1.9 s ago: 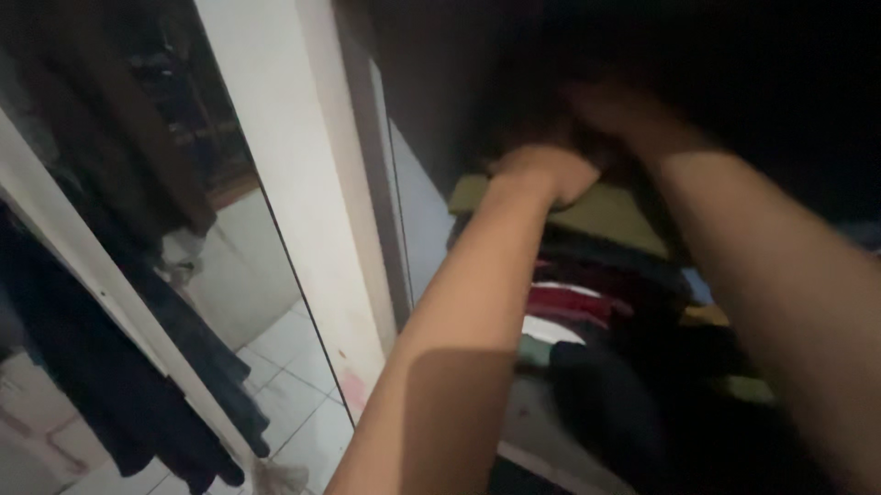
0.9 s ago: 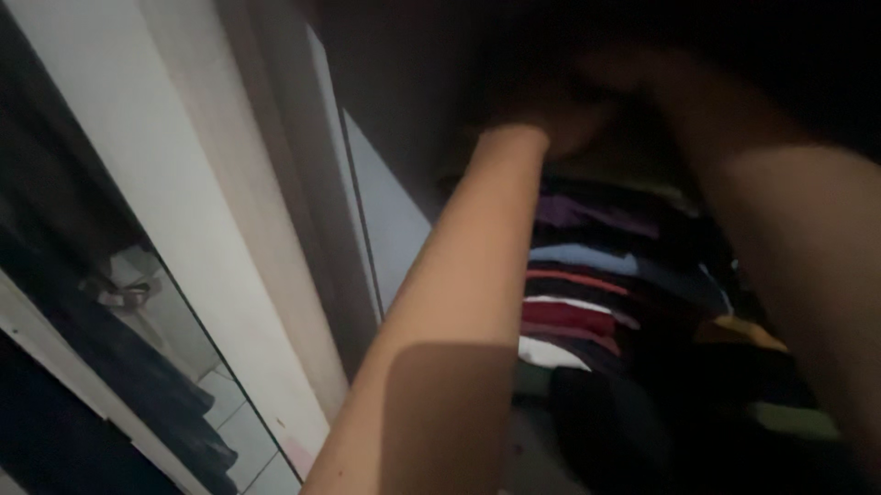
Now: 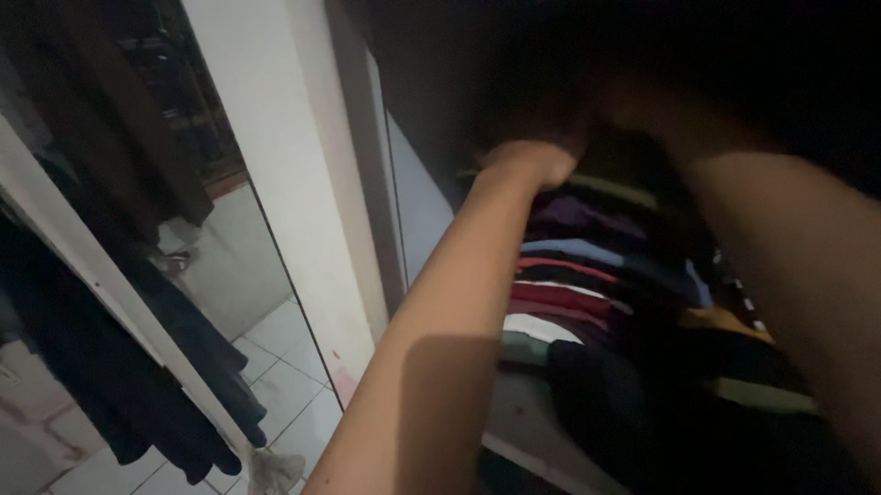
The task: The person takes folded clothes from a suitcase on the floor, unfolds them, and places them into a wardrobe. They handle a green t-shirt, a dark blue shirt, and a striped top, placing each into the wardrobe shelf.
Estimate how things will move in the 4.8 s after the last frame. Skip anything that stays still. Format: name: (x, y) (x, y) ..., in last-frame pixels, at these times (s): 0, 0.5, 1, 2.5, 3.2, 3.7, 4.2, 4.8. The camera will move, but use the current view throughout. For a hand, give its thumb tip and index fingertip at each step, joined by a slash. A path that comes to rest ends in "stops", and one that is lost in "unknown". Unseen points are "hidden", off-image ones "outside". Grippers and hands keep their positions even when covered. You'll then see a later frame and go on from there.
olive green folded t-shirt: (585, 168) (578, 186) stops
left hand: (587, 117)/(558, 91) (577, 137)/(542, 128) (579, 170)/(554, 133) (560, 420)/(535, 314) outside/(538, 488) outside outside unknown
right hand: (583, 91)/(578, 77) (594, 92)/(594, 76) (625, 140)/(631, 112) (639, 342)/(641, 295) outside/(651, 459) outside outside outside

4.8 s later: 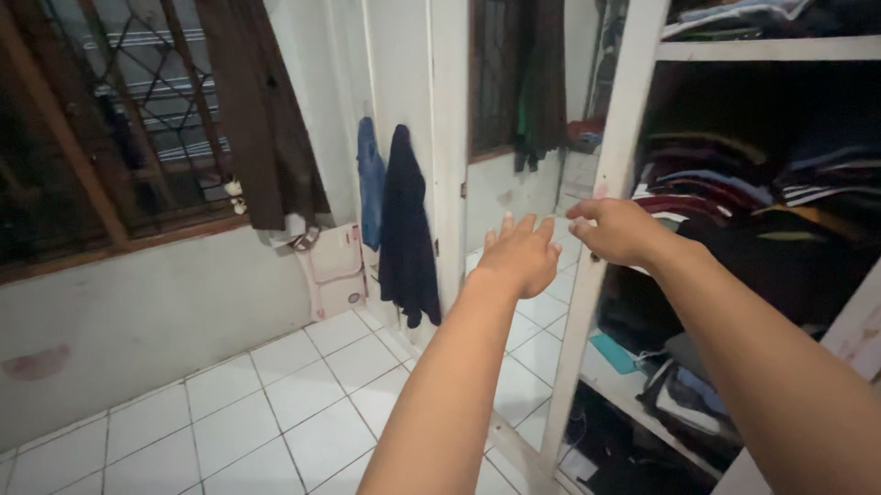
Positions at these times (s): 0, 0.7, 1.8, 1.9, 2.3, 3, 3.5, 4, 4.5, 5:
left hand: (555, 246)/(549, 219) (439, 268)/(440, 235) (342, 306)/(334, 267) (331, 316)/(320, 277) (269, 382)/(254, 339) (188, 494)/(158, 451) outside outside outside outside
right hand: (574, 228)/(571, 217) (460, 247)/(455, 232) (356, 275)/(349, 263) (344, 284)/(334, 273) (284, 339)/(269, 329) (202, 430)/(180, 426) outside outside outside outside

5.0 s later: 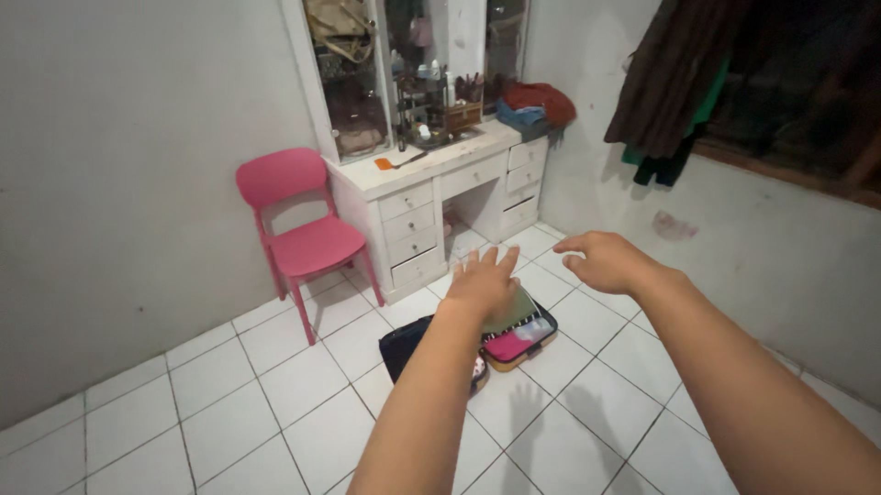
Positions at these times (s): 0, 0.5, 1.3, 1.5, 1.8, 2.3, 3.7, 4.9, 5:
left hand: (516, 282)/(515, 246) (462, 291)/(455, 259) (407, 271)/(403, 247) (395, 258)/(392, 235) (392, 260)/(391, 237) (398, 266)/(394, 244) (381, 321)/(376, 301) (383, 322)/(376, 318) (383, 322)/(376, 318)
right hand: (569, 262)/(558, 251) (512, 259)/(502, 248) (439, 239)/(429, 231) (425, 235)/(416, 225) (419, 241)/(410, 223) (424, 244)/(413, 227) (417, 298)/(410, 287) (410, 322)/(410, 308) (410, 319)/(412, 300)

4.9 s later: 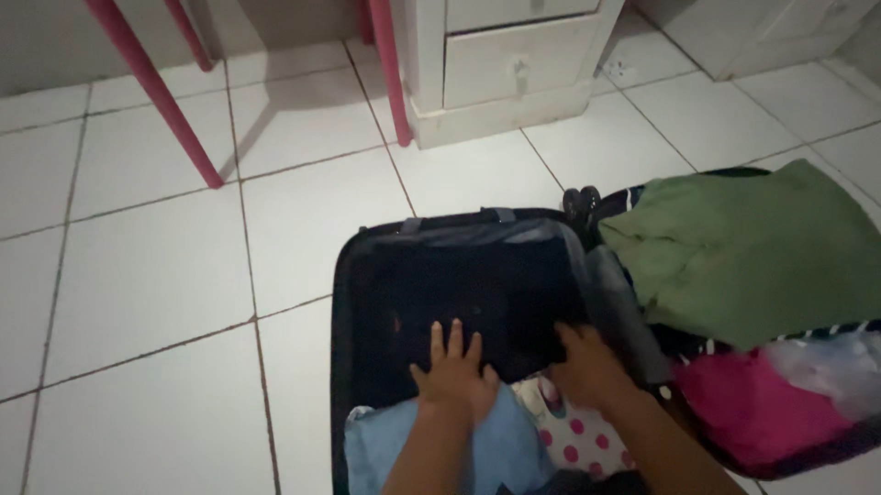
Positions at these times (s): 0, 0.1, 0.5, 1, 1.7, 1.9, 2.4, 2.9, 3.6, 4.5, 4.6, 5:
dark blue buttoned shirt: (461, 305) (461, 305) (463, 304) (448, 306) (465, 290) (472, 283) (494, 265) (529, 218) (591, 301) (822, 106) outside hidden
left hand: (489, 368)/(474, 334) (489, 369)/(473, 336) (489, 373)/(472, 337) (492, 379)/(472, 334) (494, 361)/(476, 333) (526, 382)/(517, 373) (415, 300)/(445, 288) (389, 181)/(412, 153) (444, 201)/(475, 192) outside outside unknown
right hand: (551, 368)/(563, 326) (554, 359)/(575, 311) (556, 336)/(575, 320) (519, 322)/(549, 301) (549, 279)/(557, 276) (551, 261)/(561, 254) (550, 247)/(550, 229) (655, 222)/(619, 191) (697, 214)/(677, 218) (846, 145)/(832, 129) outside outside

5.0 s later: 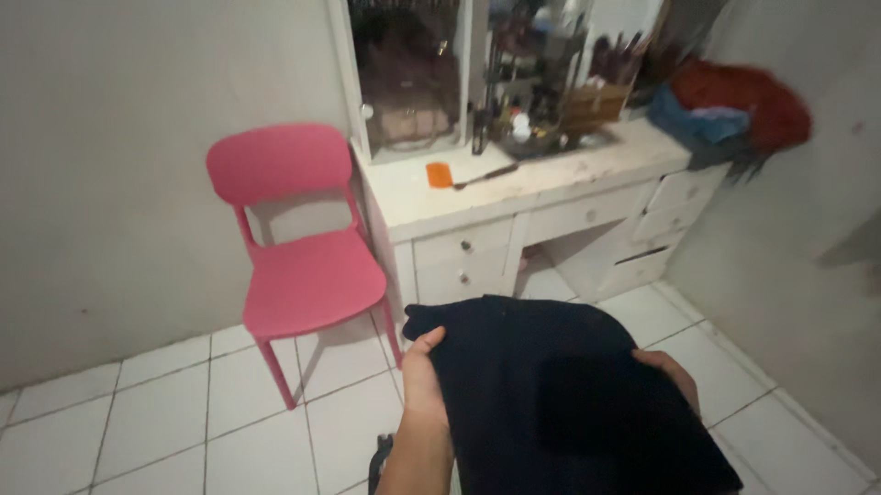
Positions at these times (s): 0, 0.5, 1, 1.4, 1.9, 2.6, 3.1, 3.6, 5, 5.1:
dark blue buttoned shirt: (557, 399) (581, 401) (629, 406) (622, 430) (636, 492) outside hidden hidden hidden hidden
left hand: (441, 328)/(469, 322) (433, 315)/(464, 310) (468, 299)/(501, 292) (457, 287)/(484, 287) (517, 323)/(535, 329) (765, 453)/(794, 468) outside unknown
right hand: (640, 369)/(635, 355) (672, 337)/(640, 343) (739, 335)/(698, 330) (757, 361)/(726, 356) (844, 474)/(790, 466) outside unknown

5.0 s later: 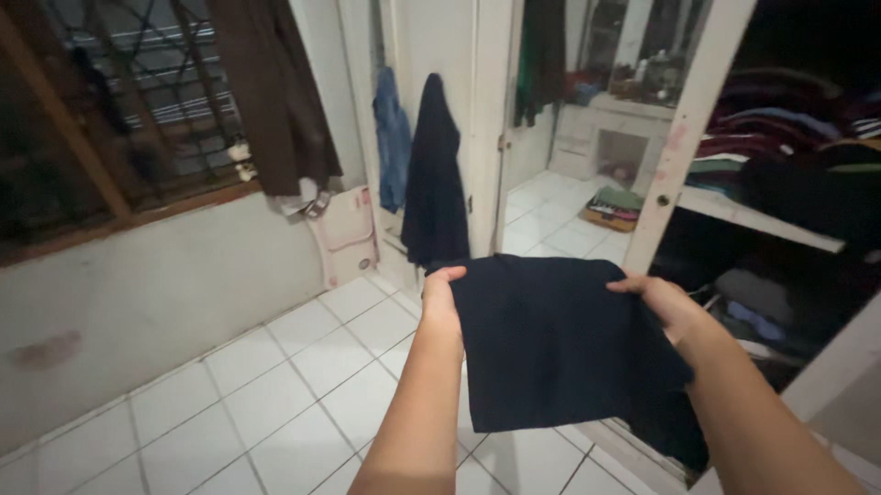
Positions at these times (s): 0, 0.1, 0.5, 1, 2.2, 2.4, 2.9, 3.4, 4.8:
dark blue buttoned shirt: (553, 342) (563, 340) (606, 337) (688, 345) outside outside (849, 199) (827, 163) (813, 96)
left hand: (460, 267)/(474, 271) (473, 263)/(486, 267) (525, 247)/(536, 252) (594, 240)/(603, 243) (751, 164)/(790, 169) (765, 157)/(808, 164) (769, 100)/(814, 108) (759, 74)/(786, 78) (738, 21)/(736, 21)
right hand: (610, 285)/(597, 280) (623, 287)/(610, 281) (680, 290)/(684, 282) (776, 300)/(766, 290) outside outside outside outside outside

